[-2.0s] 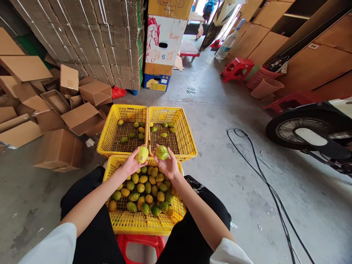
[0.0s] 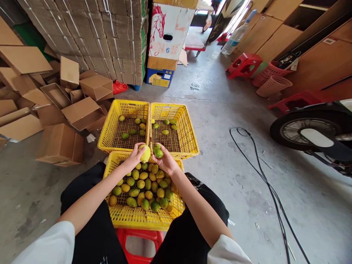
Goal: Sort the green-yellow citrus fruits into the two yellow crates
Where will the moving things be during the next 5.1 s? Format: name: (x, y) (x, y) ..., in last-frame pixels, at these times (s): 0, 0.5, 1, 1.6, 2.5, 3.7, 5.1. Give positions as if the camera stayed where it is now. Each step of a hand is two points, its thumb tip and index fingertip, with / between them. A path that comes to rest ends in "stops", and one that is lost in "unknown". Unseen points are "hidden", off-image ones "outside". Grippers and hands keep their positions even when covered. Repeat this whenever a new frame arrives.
right hand: (159, 146)/(156, 144) (160, 146)/(155, 145) (157, 148)/(154, 147) (158, 150)/(155, 146) (157, 151)/(154, 147) (151, 153)/(152, 148) (156, 147)/(153, 148)

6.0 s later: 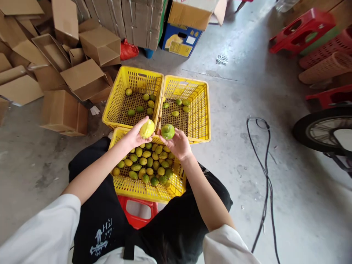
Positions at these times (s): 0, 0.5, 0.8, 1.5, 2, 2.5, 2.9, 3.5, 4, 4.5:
green citrus fruit: (167, 132) (170, 135) (170, 135) (171, 136) (171, 136) (169, 132) (173, 137) (174, 134) (175, 125) (173, 134)
left hand: (149, 118)/(151, 125) (148, 117)/(151, 123) (147, 117)/(151, 124) (144, 117)/(151, 120) (149, 117)/(150, 120) (147, 115)/(153, 117) (152, 118)/(156, 120) (151, 117)/(157, 119) (149, 116)/(156, 114) (146, 116)/(157, 117)
right hand: (173, 128)/(168, 128) (171, 128)/(169, 128) (176, 128)/(171, 127) (175, 126)/(170, 129) (174, 126)/(170, 128) (178, 124)/(170, 125) (178, 125)/(169, 127) (179, 124)/(170, 127) (183, 123)/(176, 122) (180, 126)/(171, 125)

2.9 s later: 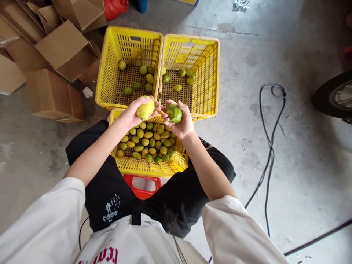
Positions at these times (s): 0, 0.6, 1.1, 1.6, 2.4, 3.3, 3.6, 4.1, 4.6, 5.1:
yellow citrus fruit: (146, 110) (147, 107) (150, 102) (148, 104) (150, 107) (148, 102) (145, 102) (145, 103) (148, 108) (157, 104)
green citrus fruit: (174, 113) (175, 109) (176, 99) (173, 109) (173, 110) (171, 106) (170, 107) (168, 108) (166, 114) (175, 111)
left hand: (148, 92)/(153, 95) (147, 91)/(154, 93) (145, 90)/(153, 87) (141, 90)/(155, 91) (145, 93)/(156, 95) (143, 90)/(152, 93) (141, 88)/(150, 93) (138, 90)/(149, 93) (154, 98)/(155, 99) (154, 95)/(159, 96)
right hand: (179, 97)/(169, 102) (180, 96)/(170, 101) (185, 94)/(177, 94) (182, 98)/(171, 99) (178, 100)/(172, 101) (184, 96)/(173, 97) (176, 97)/(167, 100) (178, 97)/(169, 100) (168, 102)/(162, 106) (181, 105)/(177, 106)

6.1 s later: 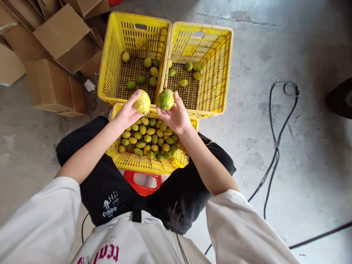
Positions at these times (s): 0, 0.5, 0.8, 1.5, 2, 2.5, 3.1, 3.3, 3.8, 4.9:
yellow citrus fruit: (142, 102) (151, 102) (161, 104) (141, 113) (125, 149) (139, 74) (137, 77) stops
green citrus fruit: (166, 100) (178, 104) (192, 107) (182, 118) (175, 152) (184, 76) (184, 98) stops
left hand: (140, 92)/(143, 94) (151, 85)/(156, 89) (157, 89)/(166, 96) (145, 104)/(149, 105) (131, 140)/(130, 142) (110, 69)/(116, 69) (112, 74)/(123, 74) (114, 86)/(120, 84) (120, 121)/(122, 120) (137, 143)/(140, 144)
right hand: (171, 92)/(165, 95) (187, 92)/(177, 95) (205, 103)/(193, 98) (191, 110)/(185, 107) (179, 142)/(176, 144) (224, 95)/(212, 89) (219, 85)/(199, 84) (218, 95)/(201, 97) (173, 131)/(170, 133) (141, 135)/(141, 129)

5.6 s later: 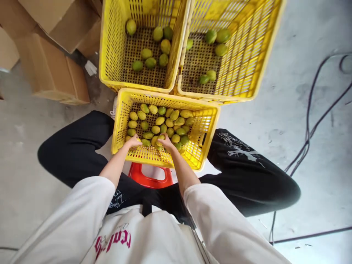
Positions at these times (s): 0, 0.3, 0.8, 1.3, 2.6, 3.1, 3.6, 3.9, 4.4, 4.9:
small yellow citrus fruit: (137, 140) (149, 141) (149, 150) (131, 152) (160, 93) (172, 80) (165, 82) (167, 78) (154, 85) (160, 87)
yellow-green citrus fruit: hidden (170, 143) (168, 153) (176, 148) (214, 89) (216, 86) (221, 81) (219, 75) (231, 89) (214, 84)
left hand: (142, 142)/(139, 137) (150, 134)/(150, 138) (146, 144)/(150, 147) (129, 139)/(134, 146) (165, 64)/(175, 80) (174, 60)/(182, 64) (174, 59)/(176, 64) (161, 64)/(176, 60) (161, 63)/(161, 68) (155, 75)/(161, 75)

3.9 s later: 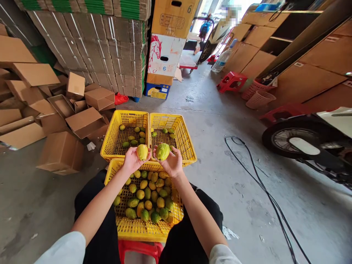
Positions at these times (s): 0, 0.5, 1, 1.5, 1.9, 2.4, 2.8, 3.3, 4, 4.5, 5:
small yellow citrus fruit: (142, 152) (136, 155) (139, 156) (138, 161) (140, 156) (138, 156) (136, 154) (140, 154) (137, 152) (134, 154) (141, 154)
yellow-green citrus fruit: (163, 151) (168, 156) (163, 154) (162, 164) (157, 159) (163, 155) (159, 150) (169, 157) (166, 152) (164, 153) (172, 154)
left hand: (139, 147)/(145, 146) (139, 146)/(139, 148) (136, 151)/(139, 151) (141, 154)/(142, 155) (136, 145)/(141, 148) (140, 145)/(141, 149) (133, 146)/(140, 147) (142, 146)/(144, 147) (134, 141)/(141, 145) (131, 142)/(139, 147) (138, 146)/(144, 145)
right hand: (169, 147)/(163, 143) (170, 150)/(164, 147) (166, 149)/(161, 148) (160, 153)/(158, 154) (162, 152)/(156, 148) (165, 146)/(161, 145) (165, 145)/(161, 142) (170, 146)/(169, 146) (171, 147)/(165, 142) (168, 147)/(163, 144) (175, 145)/(169, 145)

